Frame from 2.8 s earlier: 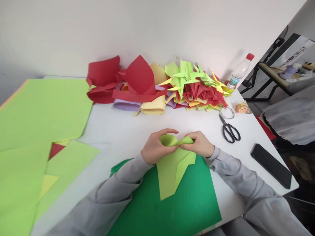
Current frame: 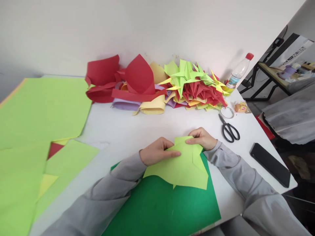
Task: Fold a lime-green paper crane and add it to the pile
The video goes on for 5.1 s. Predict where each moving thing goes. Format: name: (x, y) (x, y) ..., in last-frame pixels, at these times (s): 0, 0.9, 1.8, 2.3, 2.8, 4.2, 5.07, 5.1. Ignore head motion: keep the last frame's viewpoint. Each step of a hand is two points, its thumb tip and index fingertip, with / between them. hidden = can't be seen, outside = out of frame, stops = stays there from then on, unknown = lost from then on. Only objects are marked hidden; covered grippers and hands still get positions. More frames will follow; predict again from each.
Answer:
lime-green folded paper: (182, 165) (181, 157) (182, 128) (182, 128) (183, 127) (186, 126) stops
left hand: (183, 155)/(169, 159) (182, 147)/(174, 149) (178, 142)/(177, 134) (181, 145)/(178, 135) (180, 143)/(177, 134) (172, 131)/(175, 138) (184, 147)/(178, 145) (184, 148)/(178, 148)
right hand: (185, 143)/(187, 145) (189, 132)/(190, 135) (181, 145)/(180, 129) (180, 145)/(179, 130) (183, 144)/(181, 129) (185, 139)/(184, 125) (184, 136)/(185, 123) (184, 136)/(185, 124)

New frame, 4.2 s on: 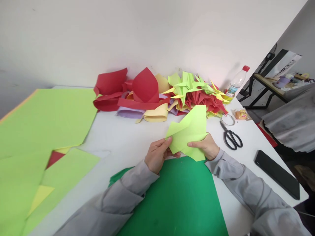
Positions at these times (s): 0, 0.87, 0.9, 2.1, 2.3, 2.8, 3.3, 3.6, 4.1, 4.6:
lime-green folded paper: (189, 133) (191, 132) (190, 132) (179, 159) (179, 161) (179, 156) (180, 172) (180, 173) (179, 174) (177, 175)
left hand: (176, 138)/(178, 145) (187, 154)/(181, 153) (188, 156)/(181, 155) (173, 181)/(173, 164) (174, 188)/(176, 168) (183, 221)/(191, 182) (169, 163)/(173, 152) (184, 154)/(182, 139) (191, 148)/(191, 134) (179, 148)/(173, 132)
right hand: (188, 146)/(187, 132) (187, 142)/(188, 130) (187, 142)/(188, 131) (206, 125)/(197, 129) (193, 138)/(190, 138) (193, 139)/(189, 134) (186, 192)/(189, 179) (180, 192)/(185, 190) (182, 196)/(183, 197) (188, 165)/(188, 167)

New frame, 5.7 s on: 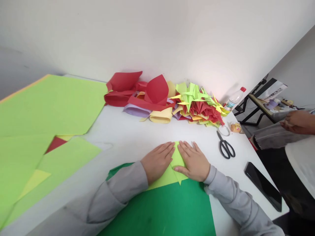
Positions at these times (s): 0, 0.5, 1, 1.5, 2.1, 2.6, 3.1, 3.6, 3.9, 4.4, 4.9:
left hand: (170, 157)/(175, 150) (169, 160)/(175, 150) (168, 175)/(172, 157) (169, 174)/(173, 163) (167, 167)/(171, 166) (168, 156)/(170, 157) (169, 147)/(168, 151) (170, 150)/(169, 152) (170, 149)/(168, 152) (170, 150)/(168, 150) (169, 151)/(168, 149)
right hand: (173, 170)/(176, 146) (171, 168)/(178, 148) (179, 179)/(179, 155) (180, 186)/(179, 157) (185, 166)/(184, 157) (187, 156)/(185, 157) (183, 150)/(185, 146) (183, 150)/(186, 151) stops

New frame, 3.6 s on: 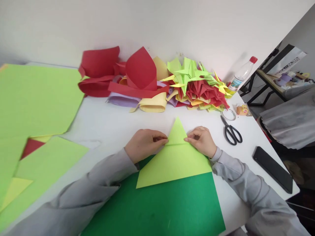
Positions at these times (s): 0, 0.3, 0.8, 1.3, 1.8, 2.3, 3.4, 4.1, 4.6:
left hand: (168, 141)/(168, 143) (168, 140)/(168, 143) (168, 141)/(166, 141) (167, 142)/(166, 140) (168, 142)/(167, 141) (168, 142)/(167, 141) (176, 152)/(180, 146) (179, 153)/(180, 145) (171, 150)/(177, 147)
right hand: (184, 139)/(187, 140) (184, 139)/(187, 140) (184, 140)/(188, 141) (184, 140)/(188, 141) (184, 139)/(188, 141) (185, 139)/(188, 141) (184, 140)/(185, 134) (181, 144)/(180, 147) (184, 146)/(182, 146)

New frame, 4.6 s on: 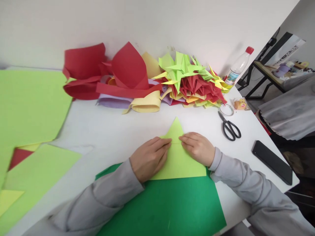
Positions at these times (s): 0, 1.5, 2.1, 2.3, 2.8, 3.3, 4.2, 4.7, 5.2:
lime-green folded paper: (176, 157) (174, 158) (175, 158) (176, 158) (175, 157) (174, 163) stops
left hand: (168, 150)/(174, 146) (161, 150)/(165, 151) (170, 150)/(173, 148) (169, 149)/(174, 147) (164, 151)/(170, 146) (165, 153)/(175, 148) (162, 153)/(172, 153) (166, 146)/(160, 145) (173, 148)/(161, 145)
right hand: (181, 145)/(179, 145) (185, 144)/(186, 149) (174, 143)/(179, 147) (179, 142)/(182, 146) (185, 142)/(183, 145) (181, 147)/(176, 147) (183, 147)/(185, 150) (185, 146)/(184, 150) (181, 140)/(182, 122)

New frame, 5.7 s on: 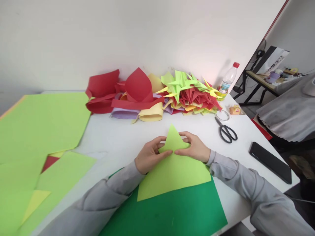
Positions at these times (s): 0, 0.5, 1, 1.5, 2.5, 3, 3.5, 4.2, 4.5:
lime-green folded paper: (174, 168) (174, 169) (173, 170) (173, 167) (173, 167) (176, 178) (176, 182) (171, 185) (171, 185)
left hand: (174, 151)/(172, 142) (178, 155)/(175, 144) (174, 156)/(174, 142) (169, 154)/(173, 139) (171, 148)/(169, 152) (174, 151)/(169, 156) (177, 154)/(179, 153) (177, 152)/(175, 156) (177, 151)/(174, 155)
right hand: (175, 153)/(175, 136) (176, 156)/(172, 142) (180, 157)/(171, 141) (183, 152)/(174, 139) (177, 145)/(184, 150) (173, 149)/(186, 151) (173, 152)/(184, 154) (172, 161)/(186, 155) (172, 159)/(186, 155)

